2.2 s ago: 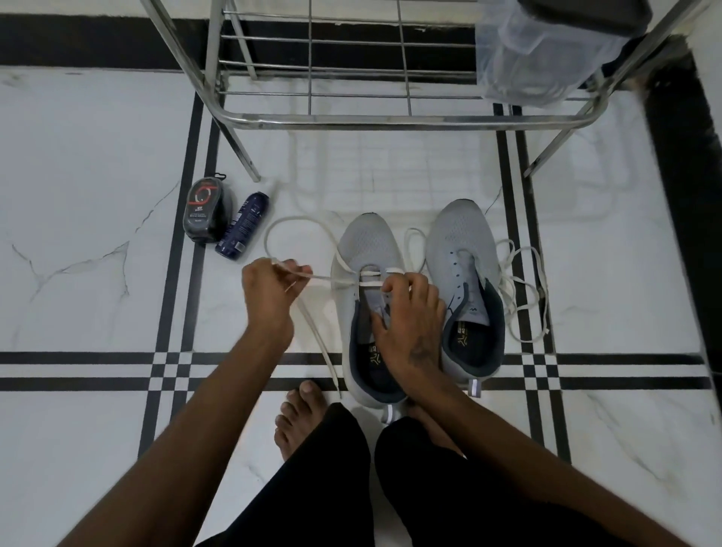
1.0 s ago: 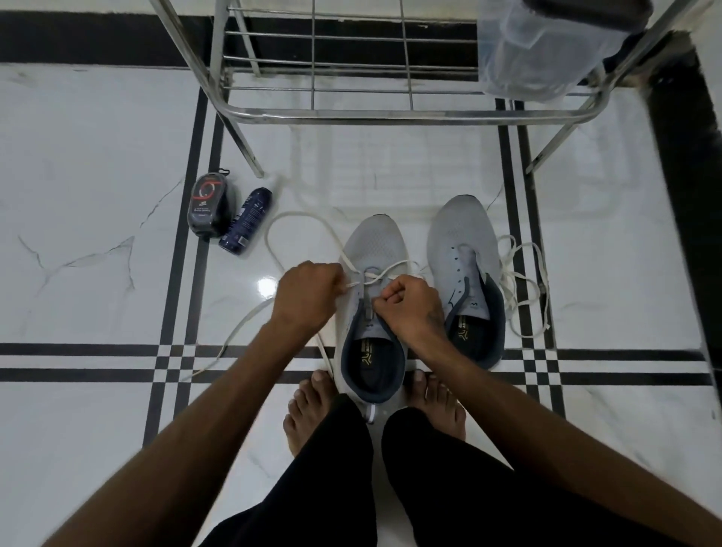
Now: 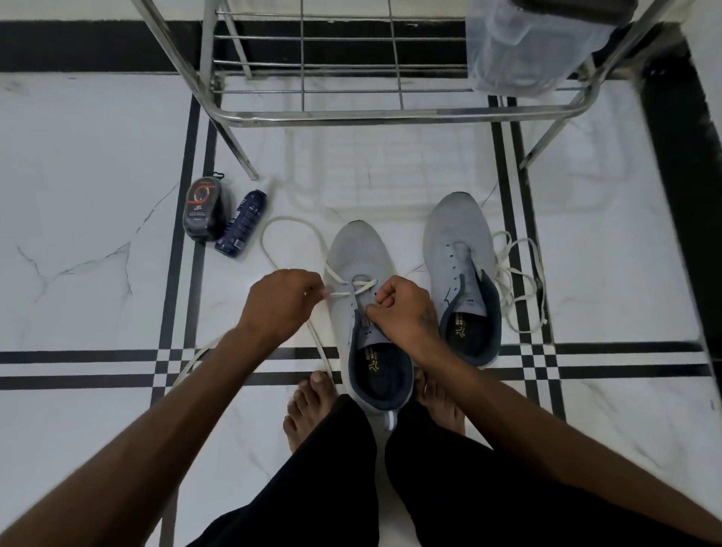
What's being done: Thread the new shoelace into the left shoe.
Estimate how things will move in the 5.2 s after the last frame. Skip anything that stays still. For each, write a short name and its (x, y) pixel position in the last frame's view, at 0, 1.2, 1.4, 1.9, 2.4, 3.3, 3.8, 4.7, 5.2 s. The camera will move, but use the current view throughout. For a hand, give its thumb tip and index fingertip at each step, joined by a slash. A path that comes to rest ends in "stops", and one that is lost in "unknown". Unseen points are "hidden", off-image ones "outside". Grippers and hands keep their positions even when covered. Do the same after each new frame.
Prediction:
white shoelace: (343, 290) (332, 264) (354, 279) (364, 266) (373, 280) (380, 280) (371, 281) (363, 281) (370, 279)
left hand: (322, 288)/(320, 290) (241, 232)/(260, 222) (352, 262)/(352, 219) (368, 278)/(369, 258) (369, 280)/(363, 281) (375, 279)/(376, 283) (366, 276)/(368, 280) (365, 294)/(358, 258) (351, 295)/(344, 300)
right hand: (369, 306)/(376, 302) (408, 227)/(398, 238) (365, 251)/(373, 243) (367, 272)/(380, 259) (379, 299)/(380, 293) (395, 303)/(382, 291) (370, 294)/(377, 302) (390, 273)/(384, 280) (403, 277)/(399, 263)

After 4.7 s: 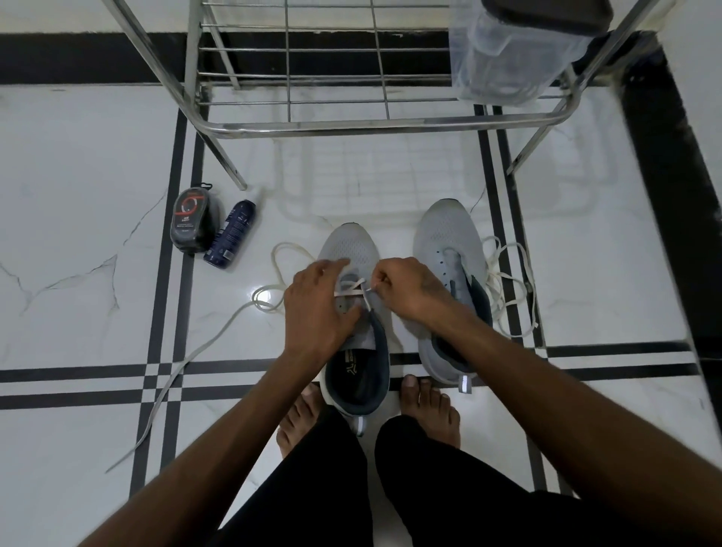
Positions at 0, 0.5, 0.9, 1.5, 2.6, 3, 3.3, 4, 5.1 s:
white shoelace: (354, 289) (360, 287) (363, 287) (364, 287) (350, 279) (344, 285) (340, 296) (335, 297) (330, 305)
left hand: (356, 302)/(349, 266) (342, 303)/(335, 309) (334, 306)/(329, 311) (332, 306)/(328, 310) (319, 284)/(331, 300) (344, 286)/(338, 306) (337, 302)/(336, 315) (324, 318)/(329, 297) (211, 304)/(222, 303)
right hand: (381, 280)/(375, 288) (394, 285)/(389, 270) (476, 246)/(483, 250) (493, 249)/(500, 253) (425, 199)/(417, 200) (349, 300)/(333, 271) (346, 321)/(332, 289) (344, 307)/(339, 310) (373, 305)/(377, 311)

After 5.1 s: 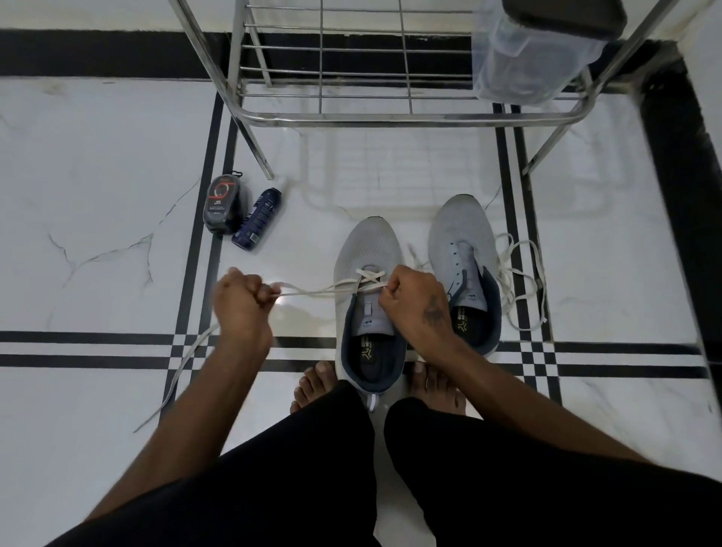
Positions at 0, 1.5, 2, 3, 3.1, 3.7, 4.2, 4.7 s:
white shoelace: (347, 286) (353, 286) (327, 275) (366, 267) (362, 272) (383, 282) stops
left hand: (239, 278)/(249, 277) (316, 292)/(318, 275) (311, 264)/(306, 268) (362, 263)/(362, 264) (354, 271)/(354, 274) (387, 279)/(379, 289) (385, 285)/(381, 285) (385, 282)/(385, 283)
right hand: (387, 289)/(391, 295) (390, 289)/(392, 295) (356, 278)/(347, 275) (372, 238)/(380, 250) (372, 261)/(385, 266) (393, 299)/(383, 286) (397, 304)/(384, 282) (400, 287)/(386, 290)

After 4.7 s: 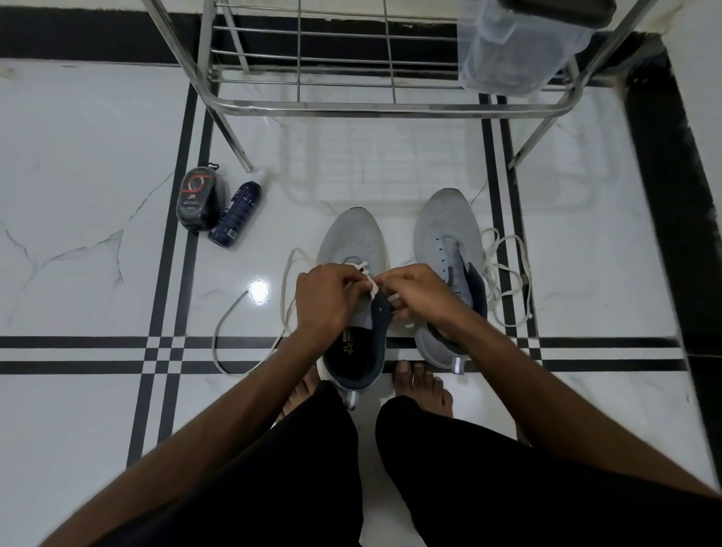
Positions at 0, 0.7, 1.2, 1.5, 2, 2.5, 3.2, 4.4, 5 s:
white shoelace: (367, 277) (356, 274) (360, 277) (356, 276) (358, 276) (389, 260) (358, 272) (349, 274) (351, 276)
left hand: (369, 279)/(369, 280) (341, 296)/(330, 295) (340, 295)/(331, 296) (340, 294)/(331, 294) (343, 294)/(334, 294) (385, 274)/(402, 270) (359, 284)/(345, 278) (330, 302)/(338, 285) (311, 285)/(316, 293)
right hand: (384, 285)/(370, 288) (453, 253)/(457, 238) (467, 248)/(471, 247) (401, 270)/(406, 280) (404, 276)/(409, 279) (367, 218)/(361, 196) (355, 289)/(347, 233) (346, 292)/(342, 297) (373, 310)/(380, 300)

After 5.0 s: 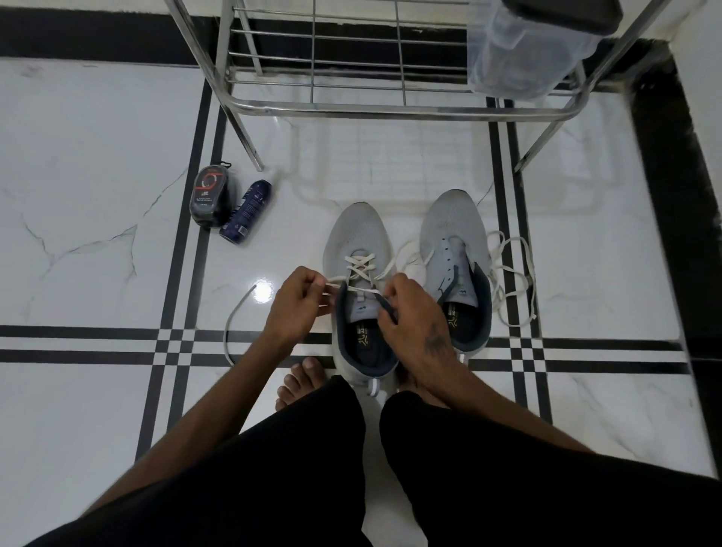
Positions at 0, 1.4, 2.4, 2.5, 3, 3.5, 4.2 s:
white shoelace: (359, 273) (346, 277) (357, 272) (352, 274) (350, 273) (312, 252) (356, 271)
left hand: (319, 281)/(325, 290) (234, 313)/(231, 303) (312, 294)/(313, 296) (285, 308)/(284, 312) (317, 283)/(304, 290) (293, 211)/(303, 210) (339, 276)/(338, 277)
right hand: (380, 307)/(387, 297) (391, 300)/(397, 296) (391, 301)/(399, 295) (392, 301)/(399, 296) (368, 285)/(378, 281) (322, 266)/(319, 282) (376, 270)/(375, 271)

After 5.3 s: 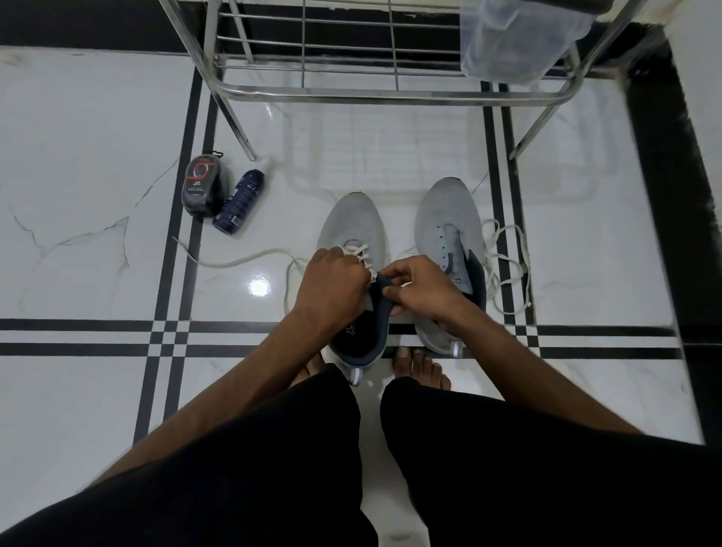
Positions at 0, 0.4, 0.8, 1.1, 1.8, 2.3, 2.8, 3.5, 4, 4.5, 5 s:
white shoelace: (358, 254) (359, 251) (357, 247) (358, 260) (357, 263) (358, 262) (374, 238) (349, 263) stops
left hand: (359, 281)/(360, 281) (357, 273)/(355, 277) (360, 270)/(359, 263) (339, 292)/(328, 266) (331, 280)/(321, 288) (332, 282)/(323, 288) (378, 265)/(394, 266) (344, 276)/(341, 283) (322, 290)/(330, 283) (323, 290)/(330, 275) (329, 282)/(334, 283)
right hand: (387, 291)/(375, 283) (386, 290)/(373, 281) (384, 276)/(375, 278) (415, 266)/(408, 268) (472, 244)/(483, 250) (458, 256)/(469, 254) (374, 210)/(367, 219) (360, 276)/(350, 267) (336, 277)/(339, 283) (346, 276)/(345, 274) (343, 282)/(341, 284)

